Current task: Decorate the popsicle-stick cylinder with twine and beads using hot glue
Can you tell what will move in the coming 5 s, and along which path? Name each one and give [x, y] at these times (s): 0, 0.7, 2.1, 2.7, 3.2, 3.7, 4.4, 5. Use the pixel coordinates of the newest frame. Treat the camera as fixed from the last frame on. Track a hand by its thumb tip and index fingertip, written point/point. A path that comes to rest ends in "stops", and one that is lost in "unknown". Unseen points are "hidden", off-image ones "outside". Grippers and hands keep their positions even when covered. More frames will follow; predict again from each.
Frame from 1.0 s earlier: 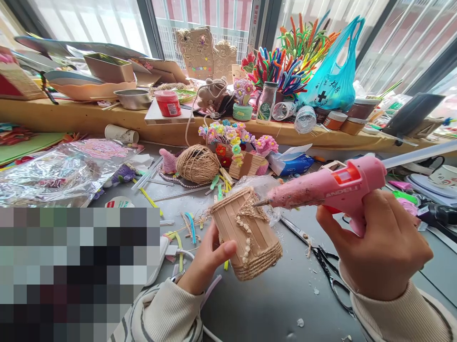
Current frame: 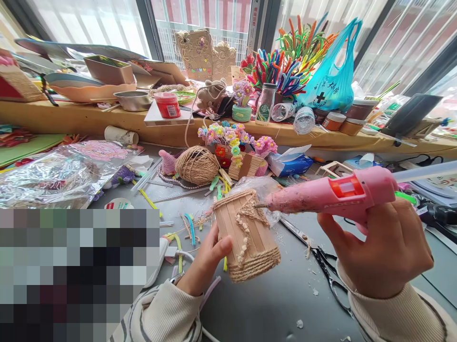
twine-wrapped popsicle-stick cylinder: [246, 236] [245, 236] [209, 216] [216, 217] [219, 219] [220, 218] [223, 218] [246, 243]
pink hot glue gun: [343, 195] [345, 193] [322, 232] stops
left hand: [231, 232]/[240, 208] [231, 231]/[241, 205] [174, 205]/[207, 189] [183, 212]/[212, 200] [185, 214]/[212, 206] [188, 216]/[212, 204] [188, 214]/[221, 205] [224, 242]/[242, 215]
right hand: [316, 207]/[344, 180] [320, 210]/[352, 178] [291, 255]/[287, 251] [263, 268]/[260, 269] [264, 269]/[260, 270] [265, 266]/[261, 267] [269, 263]/[263, 261] [285, 231]/[280, 231]

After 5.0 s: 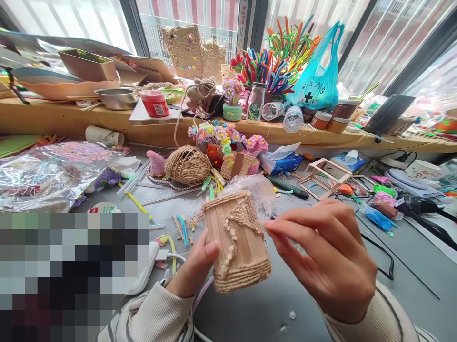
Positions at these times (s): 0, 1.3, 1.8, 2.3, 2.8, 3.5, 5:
twine-wrapped popsicle-stick cylinder: [237, 241] [241, 249] [240, 249] [241, 249] [236, 243] [237, 244] [225, 222]
left hand: [215, 242]/[234, 214] [221, 249]/[239, 215] [221, 250]/[238, 215] [221, 249]/[241, 220] [220, 251]/[232, 212] [219, 248]/[232, 210] [234, 244]/[231, 206]
right hand: [274, 227]/[269, 227] [264, 226]/[259, 223] [265, 226]/[259, 224] [266, 226]/[259, 226] [258, 267]/[248, 215] [263, 304]/[243, 220] [312, 211]/[304, 204]

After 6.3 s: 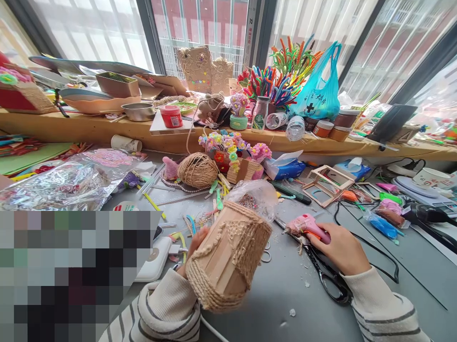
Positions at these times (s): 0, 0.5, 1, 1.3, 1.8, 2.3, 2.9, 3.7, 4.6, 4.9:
twine-wrapped popsicle-stick cylinder: [217, 237] [201, 209] [202, 209] [203, 208] [203, 211] [204, 211] [206, 211] [208, 211] [211, 211] [226, 216]
pink hot glue gun: [307, 226] [312, 222] [312, 218] [314, 217] [318, 221] [318, 221] [318, 221] [318, 221] [318, 221] hidden
tiny bead: hidden hidden hidden hidden hidden hidden hidden hidden [249, 198] [264, 196]
right hand: [307, 233]/[312, 228] [312, 227]/[318, 223] [311, 222]/[317, 220] [312, 220]/[315, 214] [247, 208]/[246, 203] [247, 206]/[249, 199] [243, 204]/[246, 197] unknown

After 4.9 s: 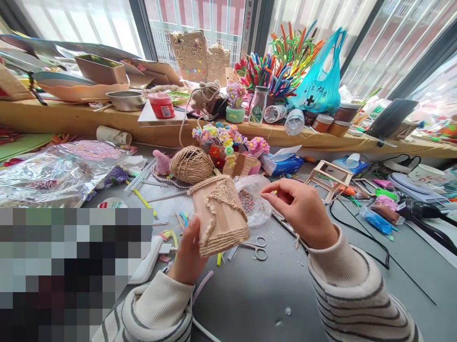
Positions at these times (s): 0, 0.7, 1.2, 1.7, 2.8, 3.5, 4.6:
twine-wrapped popsicle-stick cylinder: [219, 215] [235, 232] [237, 234] [238, 234] [237, 234] [238, 235] hidden
tiny bead: [261, 194] [255, 213] [250, 213] [250, 212] [249, 214] [250, 212] [248, 205]
left hand: [198, 212]/[217, 209] [218, 232]/[232, 207] [221, 233]/[230, 215] [222, 232]/[232, 215] [219, 233]/[232, 217] [222, 230]/[234, 207] unknown
right hand: [262, 195]/[261, 195] [263, 214]/[258, 217] [259, 213]/[253, 216] [258, 213]/[253, 217] [258, 215]/[254, 218] [260, 213]/[255, 216] [252, 207]/[250, 210]

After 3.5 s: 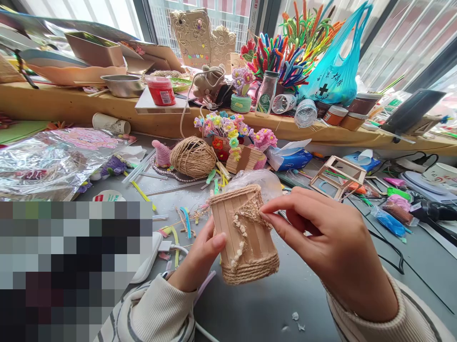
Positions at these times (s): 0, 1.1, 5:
tiny bead: [260, 211] [256, 202] [262, 196]
right hand: [271, 213]/[266, 217] [261, 205]/[258, 208] [266, 199]/[263, 203]

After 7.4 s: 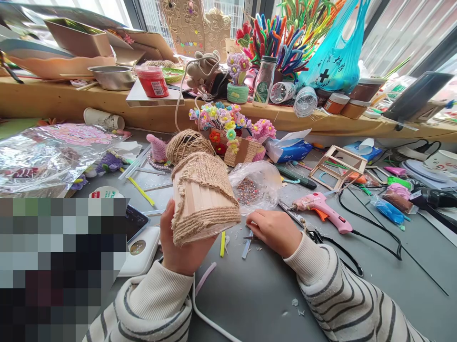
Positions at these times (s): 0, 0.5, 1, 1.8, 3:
twine-wrapped popsicle-stick cylinder: [204, 198] [205, 199] [209, 201] [235, 223] hidden
left hand: [173, 195]/[196, 178] [175, 197]/[192, 179] [177, 196]/[201, 182] [239, 243]/[225, 200] [260, 237]/[292, 217]
right hand: [249, 223]/[250, 225] [249, 224]/[249, 226] [251, 220]/[249, 223] [293, 200]/[288, 203] [295, 224]/[291, 225]

